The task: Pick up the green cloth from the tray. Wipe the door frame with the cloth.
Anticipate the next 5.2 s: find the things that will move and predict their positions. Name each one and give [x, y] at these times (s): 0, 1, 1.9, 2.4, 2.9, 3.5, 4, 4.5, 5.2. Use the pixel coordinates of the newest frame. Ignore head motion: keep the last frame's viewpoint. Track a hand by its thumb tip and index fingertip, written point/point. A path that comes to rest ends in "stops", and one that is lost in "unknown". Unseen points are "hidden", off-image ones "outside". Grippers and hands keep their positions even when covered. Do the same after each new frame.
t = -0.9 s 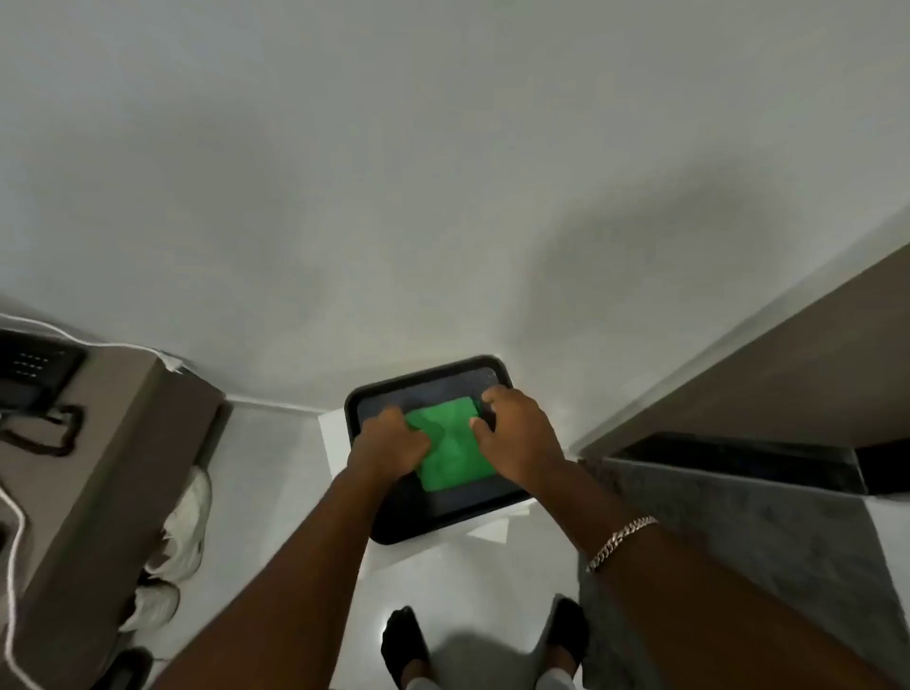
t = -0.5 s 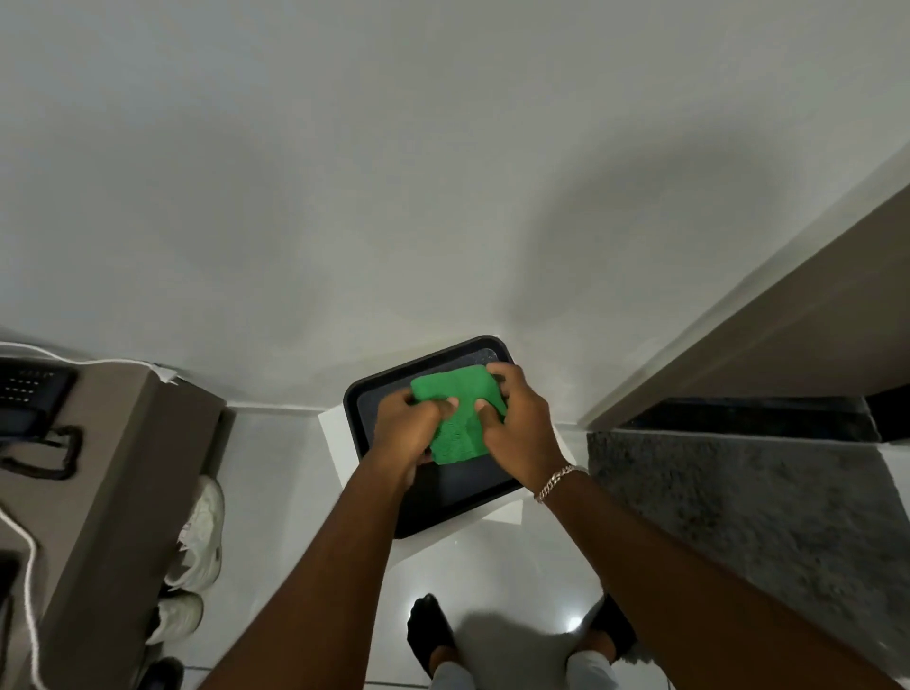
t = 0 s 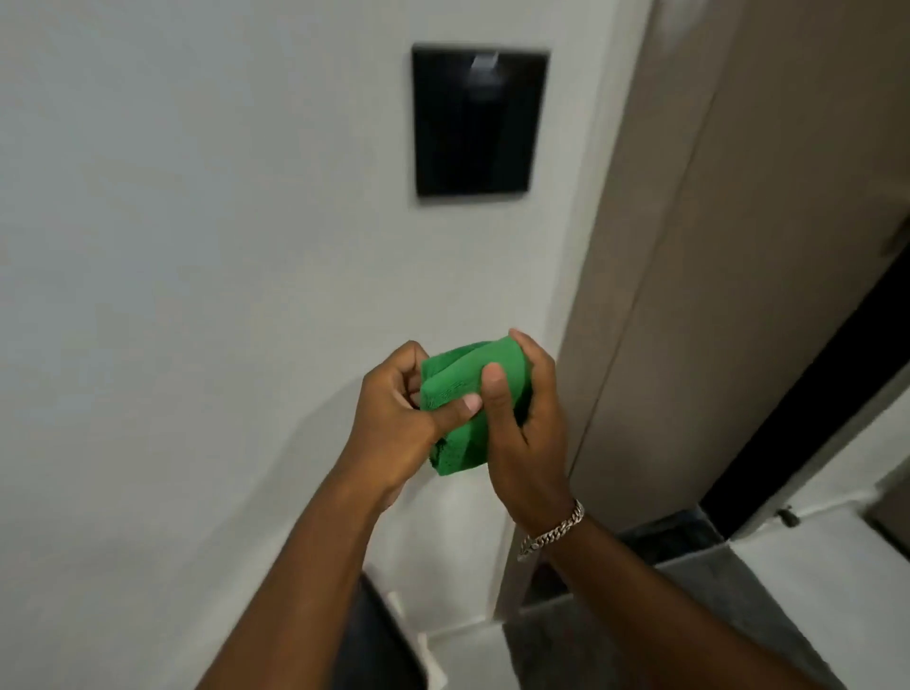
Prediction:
folded green cloth: [472, 401] outside outside outside outside outside outside outside [677, 61]
left hand: [490, 384]/[449, 377] outside outside outside outside outside outside outside outside
right hand: [506, 352]/[520, 321] outside unknown

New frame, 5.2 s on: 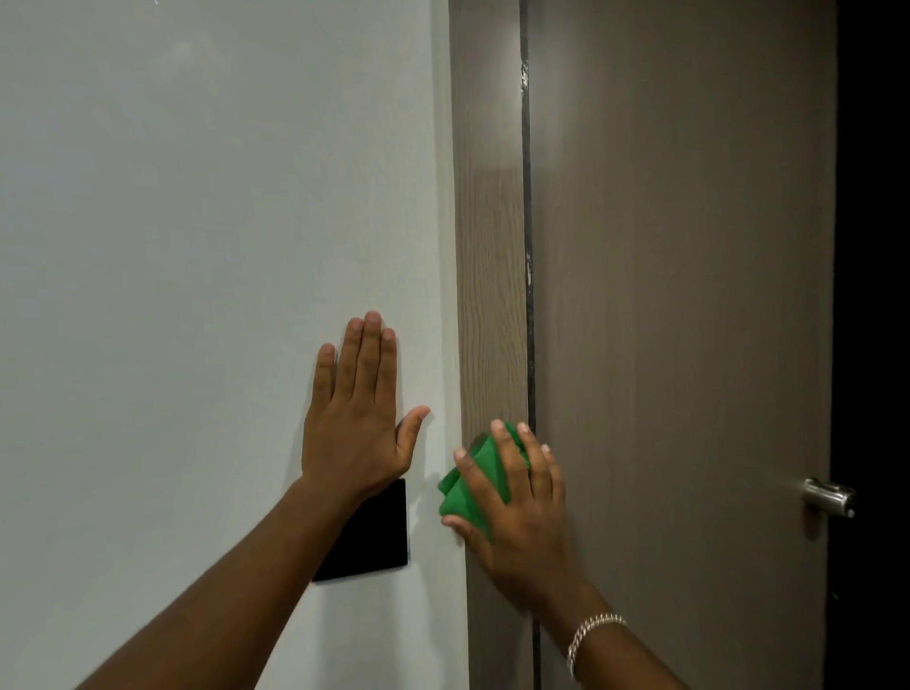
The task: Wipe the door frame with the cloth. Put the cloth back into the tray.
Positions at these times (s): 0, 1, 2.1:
folded green cloth: [488, 481] [499, 577] outside
left hand: [420, 406]/[380, 333] [473, 588]/[466, 556] outside
right hand: [450, 503]/[468, 442] [499, 594]/[540, 507] outside

